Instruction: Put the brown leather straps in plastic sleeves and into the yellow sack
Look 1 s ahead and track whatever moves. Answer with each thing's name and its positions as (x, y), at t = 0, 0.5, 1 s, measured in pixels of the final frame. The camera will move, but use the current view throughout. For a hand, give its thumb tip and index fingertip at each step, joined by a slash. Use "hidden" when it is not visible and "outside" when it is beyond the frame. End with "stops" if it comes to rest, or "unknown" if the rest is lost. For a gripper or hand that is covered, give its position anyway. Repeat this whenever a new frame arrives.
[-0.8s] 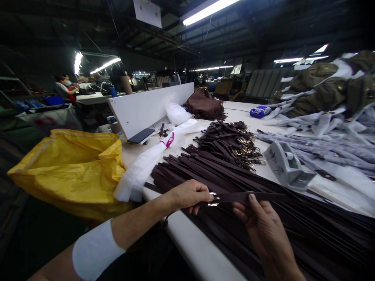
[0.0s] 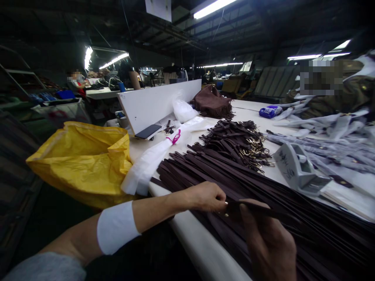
brown leather strap with buckle: (233, 207) (247, 202) (221, 189)
left hand: (228, 211)/(219, 213) (239, 191)/(229, 190) (226, 199)/(228, 211)
right hand: (243, 209)/(242, 204) (275, 192)/(277, 197) (244, 211)/(248, 225)

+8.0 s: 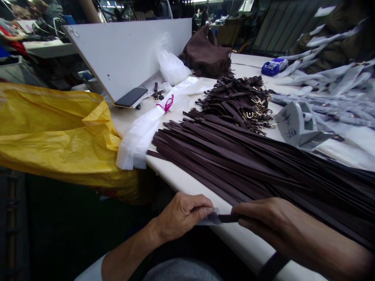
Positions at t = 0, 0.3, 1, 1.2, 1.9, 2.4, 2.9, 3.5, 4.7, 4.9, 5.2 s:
brown leather strap with buckle: (230, 219) (231, 220) (230, 214) (227, 216) (213, 223) (217, 216) (208, 217) (210, 203) (206, 220) (205, 219) (199, 229)
clear plastic sleeve: (210, 218) (213, 220) (211, 213) (209, 216) (203, 215) (198, 215) (159, 204) (191, 204) (160, 211) (191, 218) (192, 231)
left hand: (212, 211)/(213, 215) (221, 239)/(220, 209) (222, 232)/(221, 213) (219, 239)/(216, 214) (223, 242)/(219, 226) (208, 246)/(216, 204) (212, 236)/(202, 222) (201, 214)/(193, 205) (209, 232)/(205, 222) (207, 234)/(199, 215) (208, 258)/(198, 248)

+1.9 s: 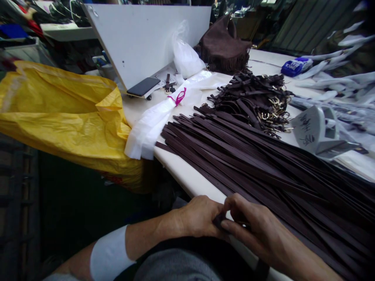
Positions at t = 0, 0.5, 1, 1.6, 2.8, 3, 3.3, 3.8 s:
brown leather strap with buckle: (220, 221) (225, 214) (215, 215) (219, 201) (214, 217) (213, 216) (205, 225) (204, 215)
clear plastic sleeve: (209, 212) (205, 212) (166, 196) (198, 199) (167, 203) (197, 213) (198, 226) (166, 193)
left hand: (228, 241)/(224, 224) (213, 242)/(224, 203) (217, 233)/(207, 219) (208, 211)/(200, 201) (216, 229)/(211, 219) (213, 230)/(205, 211) (214, 254)/(203, 243) (204, 218)/(194, 212)
right hand: (228, 221)/(229, 218) (236, 222)/(243, 235) (227, 222)/(233, 235) (230, 201)/(236, 218) (218, 219)/(231, 238) (219, 217)/(227, 236) (212, 229)/(218, 242) (207, 214)/(213, 230)

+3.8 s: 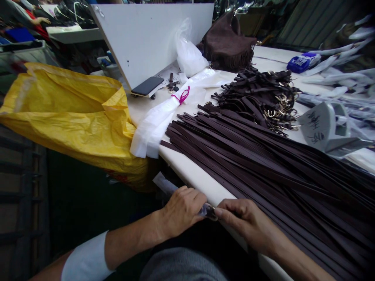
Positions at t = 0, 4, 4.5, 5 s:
brown leather strap with buckle: (212, 212) (74, 106) (139, 165) hidden
clear plastic sleeve: (173, 190) (93, 161) (155, 176) hidden
left hand: (211, 215)/(201, 209) outside/(12, 5) unknown

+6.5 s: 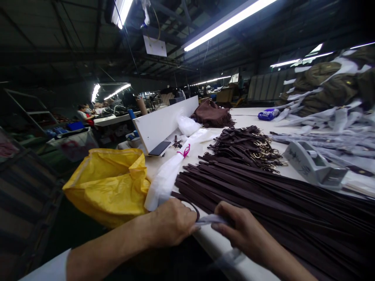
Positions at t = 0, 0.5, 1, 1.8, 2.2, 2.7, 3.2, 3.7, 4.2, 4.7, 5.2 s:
brown leather strap with buckle: (200, 219) (160, 176) (226, 220) (190, 203) (192, 172) (232, 231) (214, 229) (217, 219) (212, 168) (239, 210) (237, 233)
clear plastic sleeve: (210, 221) (163, 189) (237, 208) (203, 209) (205, 185) (241, 223) (217, 229) (223, 215) (221, 189) (243, 215) (241, 238)
left hand: (199, 228)/(194, 230) (146, 120)/(162, 124) unknown
right hand: (212, 225)/(216, 226) (172, 212)/(157, 221) (255, 197)/(239, 201) (220, 229)/(212, 210) (224, 228)/(218, 228) (252, 208)/(238, 202) (231, 237)/(216, 211) (235, 212)/(235, 208) (231, 230)/(228, 241) (239, 243)/(232, 260) (286, 272)/(270, 247)

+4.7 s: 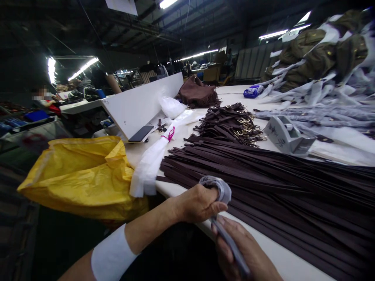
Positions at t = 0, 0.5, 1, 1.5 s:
brown leather strap with buckle: (218, 187) (217, 208) (237, 210) (234, 209)
clear plastic sleeve: (221, 191) (220, 211) (238, 211) (235, 210)
left hand: (227, 211)/(220, 210) (230, 240)/(222, 231) (249, 251)/(239, 233) (239, 242)/(233, 228)
right hand: (216, 218)/(210, 233) (257, 235)/(245, 216) (260, 240)/(249, 235) (249, 232)/(242, 231)

